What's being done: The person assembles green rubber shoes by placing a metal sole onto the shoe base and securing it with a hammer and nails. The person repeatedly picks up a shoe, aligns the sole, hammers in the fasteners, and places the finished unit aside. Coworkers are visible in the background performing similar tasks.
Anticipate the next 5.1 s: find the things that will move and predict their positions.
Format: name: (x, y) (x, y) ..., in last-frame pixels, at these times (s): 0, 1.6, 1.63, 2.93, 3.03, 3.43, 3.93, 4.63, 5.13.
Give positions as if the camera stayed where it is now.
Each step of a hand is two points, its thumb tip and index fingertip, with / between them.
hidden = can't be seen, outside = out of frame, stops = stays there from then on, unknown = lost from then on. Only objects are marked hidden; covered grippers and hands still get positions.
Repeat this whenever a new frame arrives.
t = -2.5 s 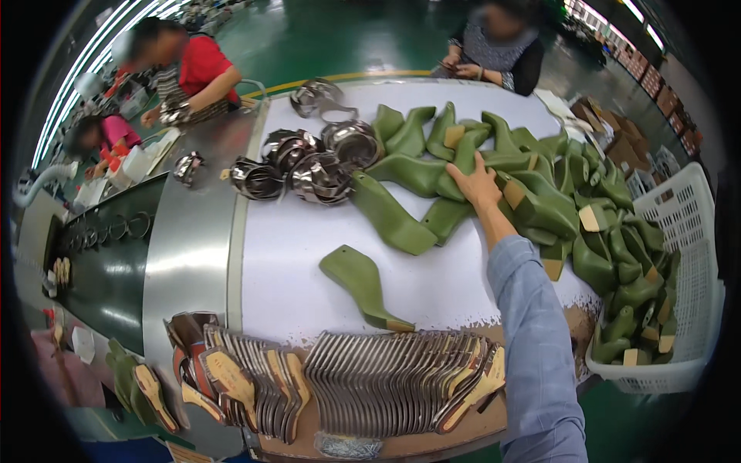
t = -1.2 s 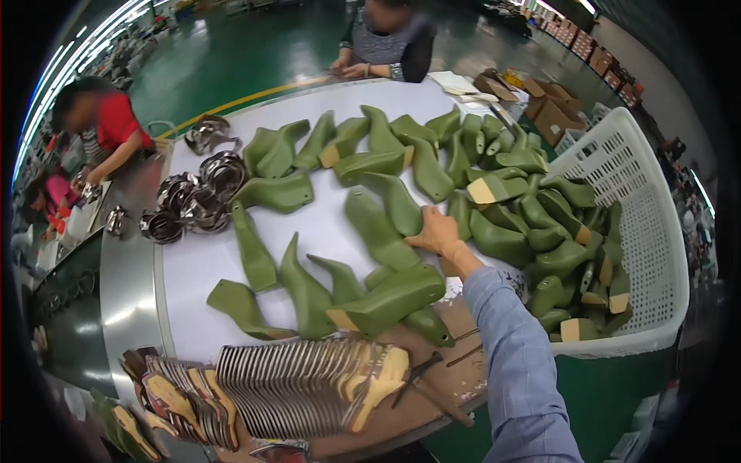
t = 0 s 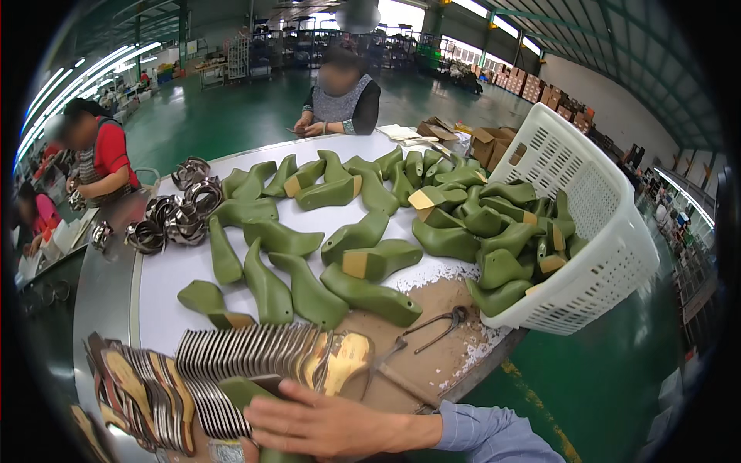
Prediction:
wooden-handled hammer: (399, 376) (399, 376) (399, 376) outside outside outside outside outside outside
green shoe last: (264, 419) outside outside outside outside outside outside stops
left hand: (260, 432)/(287, 421) (237, 436)/(233, 431) (234, 435)/(231, 430) outside outside outside outside outside outside
right hand: (302, 446)/(268, 424) outside outside outside outside outside outside outside outside

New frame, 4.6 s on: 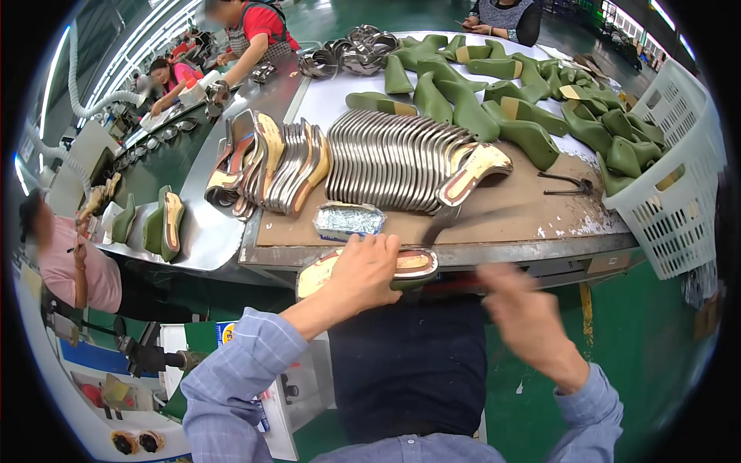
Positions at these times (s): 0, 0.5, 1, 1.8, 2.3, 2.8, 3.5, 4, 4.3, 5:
wooden-handled hammer: (465, 245) (461, 237) (540, 226) stops
green shoe last: (388, 282) (383, 283) (173, 224) (188, 231) stops
tan metal-edged sole: (366, 267) (360, 269) (288, 256) (206, 237) stops
green shoe last: (523, 135) (523, 135) (523, 135) (523, 135) (504, 127) (437, 174) (387, 255) (372, 288) (368, 290) (388, 286)
tan metal-edged sole: (474, 172) (474, 172) (474, 172) (445, 148) (443, 155) (385, 177) (357, 223) (363, 267) stops
left hand: (396, 289)/(388, 252) (392, 295)/(389, 253) (178, 236)/(164, 237) (462, 184)/(445, 162) (463, 168)/(428, 132) (406, 175)/(433, 162) (288, 208)/(300, 186) (362, 223)/(353, 213) (355, 214)/(352, 209) (405, 255)/(404, 250)
right hand: (508, 284)/(512, 247) (488, 287)/(487, 255) (501, 219)/(503, 217) (464, 188)/(467, 173) (517, 139)/(529, 138) (482, 215)/(496, 199) (421, 270)/(427, 231) (413, 289)/(407, 259) (405, 291)/(405, 261) (442, 277)/(452, 240)

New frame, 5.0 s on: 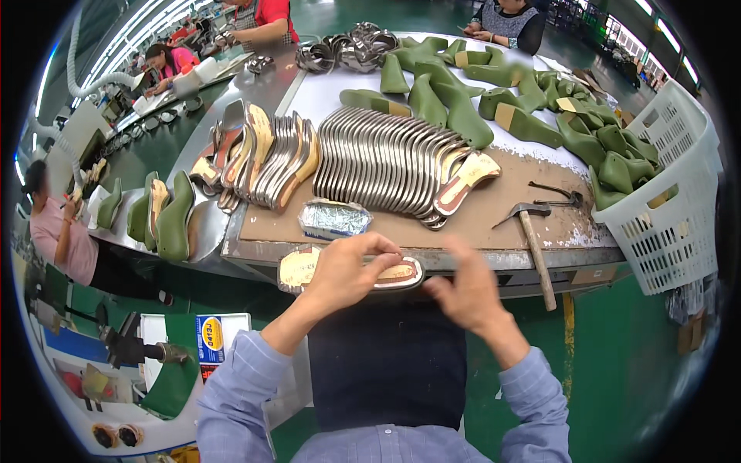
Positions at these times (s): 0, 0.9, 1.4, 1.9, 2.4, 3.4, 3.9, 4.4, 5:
wooden-handled hammer: (533, 241) (496, 251) (519, 254) (550, 284) (460, 286) (523, 224) stops
green shoe last: (175, 218) (175, 218) (175, 218) (175, 218) (175, 218) (179, 195) (177, 220) stops
green shoe last: (376, 288) (381, 289) (391, 289) (391, 288) (393, 289) hidden hidden hidden hidden
tan metal-edged sole: (350, 270) (351, 270) (352, 271) (356, 271) (355, 269) (355, 272) (368, 279) (372, 274) (366, 283)
green shoe last with sole: (155, 213) (155, 213) (155, 213) (155, 213) (155, 213) (155, 213) (160, 205) (159, 204) (145, 193)
left hand: (396, 258)/(395, 252) (405, 269)/(395, 262) (378, 296)/(382, 256) (384, 295)/(383, 259) (388, 297)/(384, 263) (188, 209)/(170, 202) (170, 228)/(152, 213) (159, 216)/(137, 220) (152, 186)/(136, 193)
right hand: (431, 282)/(445, 246) (503, 308)/(514, 273) (507, 318)/(528, 282) (507, 335)/(535, 303) (459, 329)/(471, 296) (447, 288)/(461, 244) (407, 298)/(388, 256) (407, 290)/(392, 250) (405, 293)/(389, 255)

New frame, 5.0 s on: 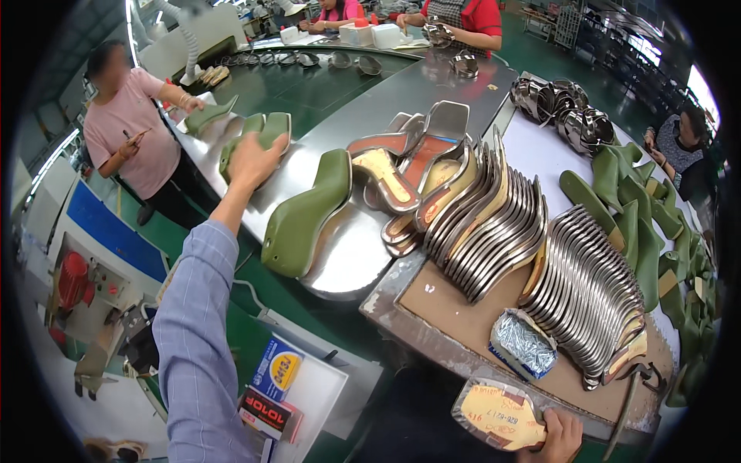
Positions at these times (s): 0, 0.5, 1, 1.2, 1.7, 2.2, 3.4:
green shoe last: (307, 214) (277, 155) (266, 172) stops
green shoe last: hidden (489, 431) (578, 370) (480, 381) (269, 194) (300, 206) (300, 206)
tan metal-edged sole: (509, 419) (504, 407) (620, 316) (520, 286) hidden hidden hidden
tan metal-edged sole: (386, 178) (386, 178) (386, 178) (386, 178) (386, 178) (360, 135) (440, 214)
green shoe last with sole: (271, 145) (255, 146) (255, 146) (255, 146) (255, 146) hidden hidden
left hand: (284, 139)/(256, 134) (288, 183)/(281, 155) (513, 326)/(499, 242) (529, 368)/(497, 244) (319, 186)/(308, 165) (362, 139)/(336, 122) (361, 211)/(385, 234)
right hand: (530, 437)/(549, 409) (521, 436)/(546, 404) (540, 426)/(590, 378) (488, 423)/(572, 366) (570, 460)/(591, 441) (594, 461)/(608, 449) (661, 270)/(671, 260)

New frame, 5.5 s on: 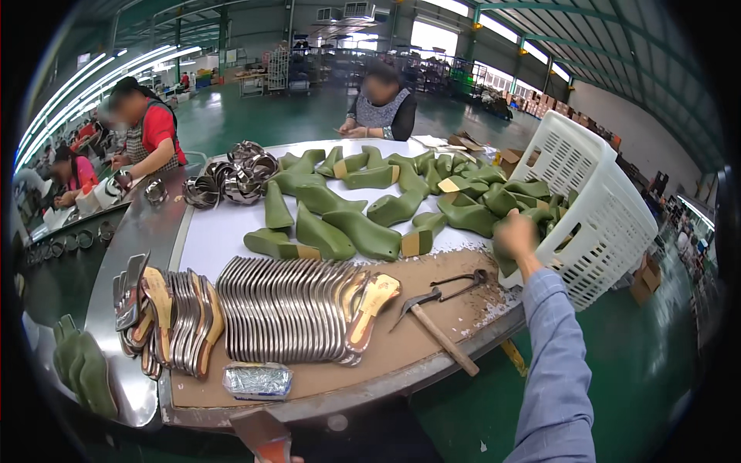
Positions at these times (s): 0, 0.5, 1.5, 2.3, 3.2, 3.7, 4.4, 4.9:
wooden-handled hammer: (434, 330) (434, 330) (434, 330) (434, 330) (436, 316) (414, 381) (420, 382) (452, 358)
green shoe last: (512, 237) (402, 320) (289, 438) (288, 437) (324, 432) (325, 431) (330, 426) (323, 427)
tan metal-edged sole: (266, 443) (347, 380) (278, 416) (279, 417) (291, 421) stops
left hand: (271, 462)/(275, 447) (295, 385)/(336, 361) (229, 432)/(218, 412) (258, 367)/(251, 362) (326, 410)/(323, 406) (337, 415)/(332, 408) (331, 429)/(307, 403) (319, 435)/(307, 410)
right hand: (504, 233)/(512, 218) (445, 370)/(453, 343) (340, 427)/(324, 401) (339, 428)/(328, 405) (458, 333)/(447, 315) (448, 419)/(441, 395) (445, 419)/(444, 389) (452, 412)/(446, 380)

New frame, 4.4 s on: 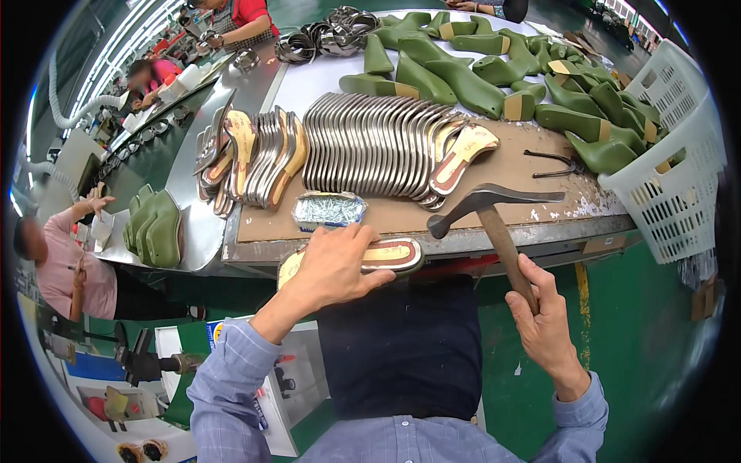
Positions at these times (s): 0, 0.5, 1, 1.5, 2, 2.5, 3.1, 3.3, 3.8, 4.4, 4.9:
wooden-handled hammer: (498, 234) (549, 175) (439, 246) (557, 202) (555, 198) (553, 202) stops
green shoe last: (388, 273) (380, 275) (383, 273) (331, 227) (182, 238) (165, 212) (164, 222) stops
tan metal-edged sole: (351, 258) (351, 261) (353, 261) hidden hidden hidden (177, 225) stops
green shoe last: (469, 88) (469, 88) (469, 88) (469, 88) (469, 88) (469, 88) (469, 88) (469, 88) (469, 88) (525, 104) (531, 124)
tan metal-edged sole: (463, 157) (463, 157) (463, 157) (463, 157) (463, 157) (463, 157) (463, 157) (462, 153) (397, 120) (311, 233) (338, 270)
left hand: (389, 276)/(372, 241) (375, 285)/(370, 250) (379, 285)/(374, 251) (351, 236)/(319, 176) (190, 251)/(182, 266) (172, 227)/(153, 221) (358, 160)/(353, 145) (428, 186)/(421, 159) (409, 163)/(394, 138) (315, 244)/(336, 236) (337, 277)/(352, 261)
right hand: (509, 298)/(520, 257) (524, 276)/(530, 225) (481, 296)/(471, 260) (567, 235)/(564, 215) (564, 234)/(559, 222) (562, 239)/(557, 224) (488, 203)/(497, 199) (448, 172)/(463, 167) (507, 110)/(538, 105) (550, 118)/(551, 115) (557, 138)/(555, 139)

